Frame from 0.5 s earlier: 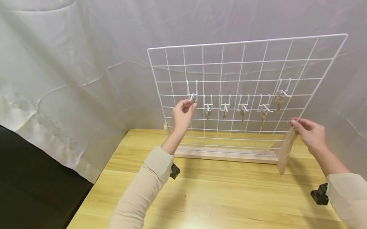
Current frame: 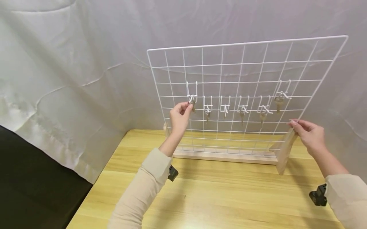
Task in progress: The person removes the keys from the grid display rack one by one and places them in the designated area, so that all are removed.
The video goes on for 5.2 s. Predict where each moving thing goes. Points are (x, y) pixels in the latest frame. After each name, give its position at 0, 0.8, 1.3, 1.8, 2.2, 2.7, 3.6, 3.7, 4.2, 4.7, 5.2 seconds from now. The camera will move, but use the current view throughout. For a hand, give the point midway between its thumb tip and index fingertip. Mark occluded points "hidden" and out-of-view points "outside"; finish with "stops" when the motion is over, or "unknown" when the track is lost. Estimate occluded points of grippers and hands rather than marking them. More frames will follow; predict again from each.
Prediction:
silver key with ring: (193, 104) (192, 109) (190, 112) (188, 113) (188, 116) (186, 128) (188, 146) (188, 148) (185, 159) (184, 161) (184, 171)
left hand: (192, 105) (191, 109) (189, 111) (188, 113) (187, 115) (186, 125) (188, 144) (188, 146) (186, 157) (184, 160) (184, 171)

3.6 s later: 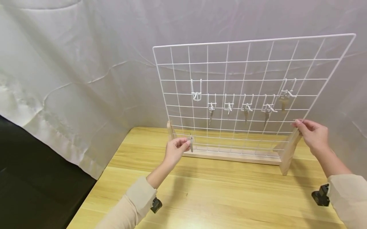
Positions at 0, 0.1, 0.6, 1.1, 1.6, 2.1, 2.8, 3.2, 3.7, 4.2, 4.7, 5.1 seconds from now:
silver key with ring: (191, 144) (191, 146) (188, 157) (187, 159) (186, 169) (187, 178) (186, 181) stops
left hand: (191, 142) (191, 144) (188, 155) (186, 158) (186, 169) (187, 178) (186, 179) (185, 180) (184, 181) (184, 180) (181, 166) (186, 152)

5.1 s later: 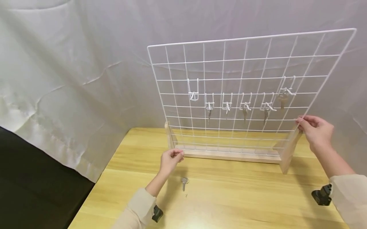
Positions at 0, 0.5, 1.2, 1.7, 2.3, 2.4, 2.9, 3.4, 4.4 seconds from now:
silver key with ring: (210, 111) (210, 111) (210, 111) (209, 110) (210, 111) (210, 112) (212, 115) (211, 116) (209, 134)
left hand: (185, 153) (192, 138) (206, 119) (211, 114) (212, 114) (212, 114) (213, 114) (212, 114) (209, 132)

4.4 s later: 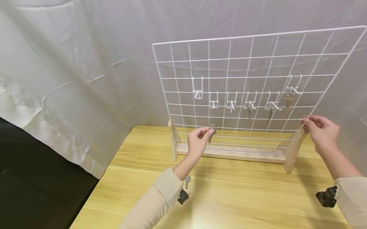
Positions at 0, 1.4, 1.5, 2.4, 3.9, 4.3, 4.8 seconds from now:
silver key with ring: (212, 132) (209, 166) (209, 168) (207, 183) stops
left hand: (213, 131) (211, 163) (210, 166) (207, 179) (203, 180) (200, 177) (208, 161)

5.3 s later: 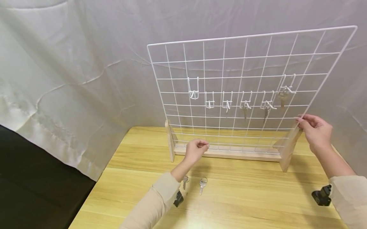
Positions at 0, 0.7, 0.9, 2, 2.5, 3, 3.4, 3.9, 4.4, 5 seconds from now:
silver key with ring: (227, 108) (227, 108) (227, 108) (227, 110) (228, 115) (228, 118) (228, 117) (226, 127) (223, 136) (221, 147)
left hand: (210, 145) (222, 122) (225, 118) (228, 112) (227, 113) (227, 115) (226, 116) (227, 124) (223, 134) (221, 144)

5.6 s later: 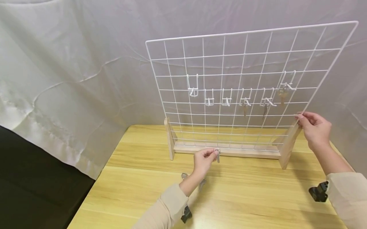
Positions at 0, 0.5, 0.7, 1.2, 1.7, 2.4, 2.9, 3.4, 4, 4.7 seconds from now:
silver key with ring: (217, 155) (218, 165) (219, 170) (220, 180) (217, 183) stops
left hand: (218, 152) (219, 163) (220, 167) (220, 177) (218, 181) (217, 184) (215, 178) (216, 167) (220, 149) (227, 133)

